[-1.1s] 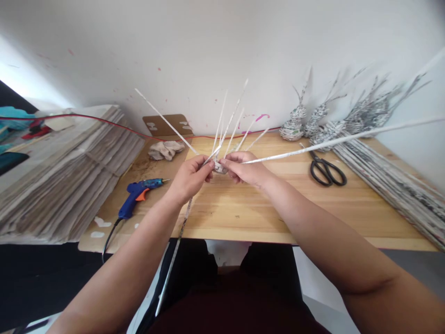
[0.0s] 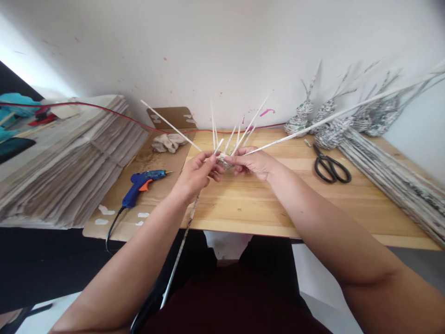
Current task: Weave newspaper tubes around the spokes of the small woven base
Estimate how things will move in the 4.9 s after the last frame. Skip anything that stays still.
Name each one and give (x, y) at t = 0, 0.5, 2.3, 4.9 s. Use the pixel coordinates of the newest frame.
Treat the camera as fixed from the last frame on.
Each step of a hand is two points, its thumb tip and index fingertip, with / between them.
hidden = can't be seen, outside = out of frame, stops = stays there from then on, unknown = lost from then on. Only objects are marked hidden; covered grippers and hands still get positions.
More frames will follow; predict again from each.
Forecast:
small woven newspaper base with spokes: (224, 162) (220, 165) (215, 166) (216, 171)
loose rolled newspaper tube: (191, 220) (73, 291) hidden (168, 220)
blue hot glue gun: (139, 183) (139, 183) hidden (187, 172)
left hand: (222, 157)/(221, 156) (134, 196)/(138, 199) unknown
right hand: (221, 160)/(233, 162) (220, 163)/(233, 165) (215, 169)/(228, 170) (219, 169)/(227, 173)

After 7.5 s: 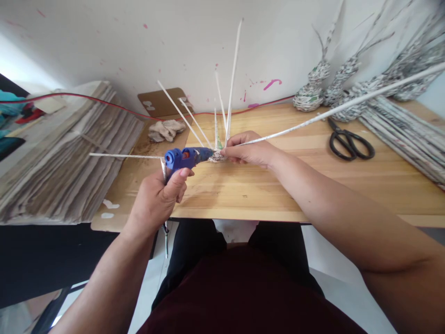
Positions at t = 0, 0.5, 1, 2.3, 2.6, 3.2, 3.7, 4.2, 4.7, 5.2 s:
loose rolled newspaper tube: (165, 212) (165, 211) (166, 213) (164, 211) (164, 211) (161, 209) (164, 211) (149, 225) (30, 242) (43, 230)
blue hot glue gun: (183, 159) (182, 160) (185, 160) (182, 160) (184, 160) (177, 159) (182, 159) (157, 171) (134, 180) (142, 172)
left hand: (186, 169)/(187, 179) (186, 169)/(186, 181) (190, 170)/(188, 181) (186, 169)/(184, 184) (187, 170)/(186, 183) (183, 168)/(184, 181) (186, 169)/(186, 181) (160, 184)/(155, 204) (135, 195)/(111, 169) (140, 184)/(131, 169)

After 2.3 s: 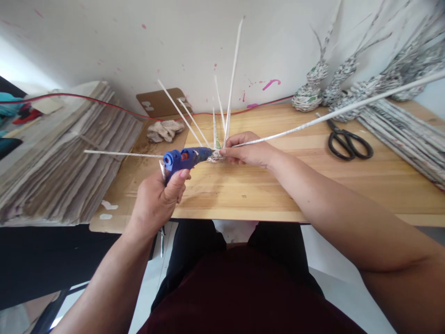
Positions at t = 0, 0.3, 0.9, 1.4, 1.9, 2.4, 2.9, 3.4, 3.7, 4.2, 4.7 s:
small woven newspaper base with spokes: (216, 156) (217, 155) (215, 156) (216, 156) (216, 154) (214, 151) (213, 151) (215, 156) (215, 162) (216, 166) (216, 167)
loose rolled newspaper tube: (163, 212) (163, 211) (160, 209) (163, 212) (148, 226) (27, 244) (41, 232) (198, 194) (179, 175) (188, 168) (188, 169)
blue hot glue gun: (181, 161) (183, 161) (176, 159) (181, 159) (156, 172) (133, 181) (141, 172) (141, 176) stops
left hand: (185, 170)/(183, 185) (186, 170)/(185, 183) (182, 169)/(183, 181) (185, 169)/(185, 182) (159, 185)/(154, 205) (134, 195)/(109, 170) (139, 185)/(130, 169) (214, 185)/(219, 183) (205, 167)/(205, 164) (209, 165)/(207, 159) (210, 165)/(209, 160)
right hand: (218, 152)/(229, 157) (219, 152)/(229, 157) (219, 152)/(229, 157) (219, 151)/(229, 157) (217, 151)/(229, 157) (218, 152)/(224, 156) (219, 152)/(223, 157) (222, 156)/(226, 160) (220, 162)/(225, 166) (221, 165)/(226, 170) (221, 166)/(226, 170)

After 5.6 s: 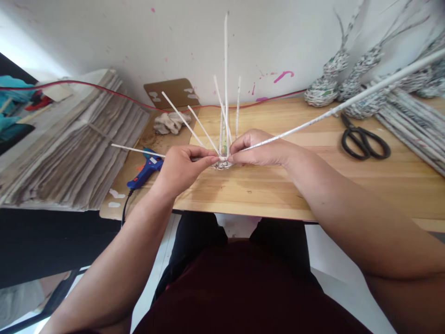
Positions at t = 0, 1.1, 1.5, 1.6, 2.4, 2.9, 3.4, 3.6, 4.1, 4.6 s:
small woven newspaper base with spokes: (222, 162) (223, 164) (224, 165) (224, 165) (223, 164) (222, 160) (223, 159) (223, 160) (221, 159) (214, 151)
loose rolled newspaper tube: (196, 162) hidden hidden hidden (179, 214) (179, 213) (184, 209) (185, 210) (177, 217) (199, 170)
left hand: (219, 158)/(217, 157) (220, 158)/(219, 157) (224, 159)/(218, 161) (224, 159)/(218, 161) (220, 160)/(216, 165) (218, 160)/(216, 157) (224, 158)/(219, 160) (225, 159)/(219, 161) (226, 169)/(218, 165) (221, 171)/(212, 164)
right hand: (229, 162)/(232, 165) (229, 163)/(234, 167) (230, 162)/(234, 167) (229, 162)/(234, 167) (227, 163)/(232, 167) (225, 159)/(231, 163) (227, 159)/(231, 162) (227, 159)/(231, 163) (229, 160)/(232, 163) (225, 160)/(223, 163)

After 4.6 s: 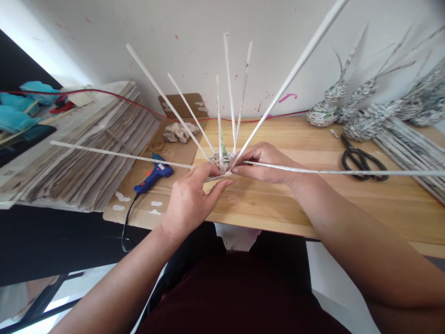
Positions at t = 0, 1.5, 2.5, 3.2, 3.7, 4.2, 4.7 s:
small woven newspaper base with spokes: (222, 163) (228, 171) (229, 171) (227, 173) (228, 175) (229, 176) (226, 174)
loose rolled newspaper tube: (207, 180) (189, 220) (191, 216) stops
left hand: (228, 182)/(220, 175) (229, 177)/(219, 177) (234, 174)/(224, 169) (225, 171)/(217, 162) stops
right hand: (232, 173)/(230, 174) (232, 174)/(235, 178) (229, 170)/(239, 174) (237, 165)/(233, 158) (233, 156)/(242, 164) (228, 172)/(238, 174) (231, 180)/(236, 171)

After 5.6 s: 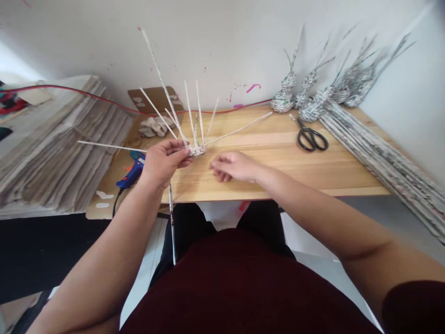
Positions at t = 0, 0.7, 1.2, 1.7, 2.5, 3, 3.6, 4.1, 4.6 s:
small woven newspaper base with spokes: (197, 150) (194, 159) (196, 163) (198, 161) (201, 157) (202, 163) (202, 166) (202, 165) (204, 161)
loose rolled newspaper tube: (171, 204) (167, 211) (164, 213) (165, 208) (169, 205) (167, 212) (168, 211) (171, 208) (174, 204)
left hand: (192, 152)/(186, 146) (190, 159)/(184, 154) (191, 163)/(188, 156) (194, 161)/(190, 156) (199, 158)/(199, 152) (197, 162)/(196, 155) (193, 166)/(189, 158) (196, 165)/(192, 159) (196, 162)/(192, 157)
right hand: (211, 165)/(214, 170) (234, 211)/(227, 192) (228, 184)/(224, 179) (205, 151)/(206, 153) (202, 147)/(200, 151) (205, 156)/(201, 159) (204, 158)/(211, 162) (200, 165)/(214, 163) (202, 163)/(215, 159)

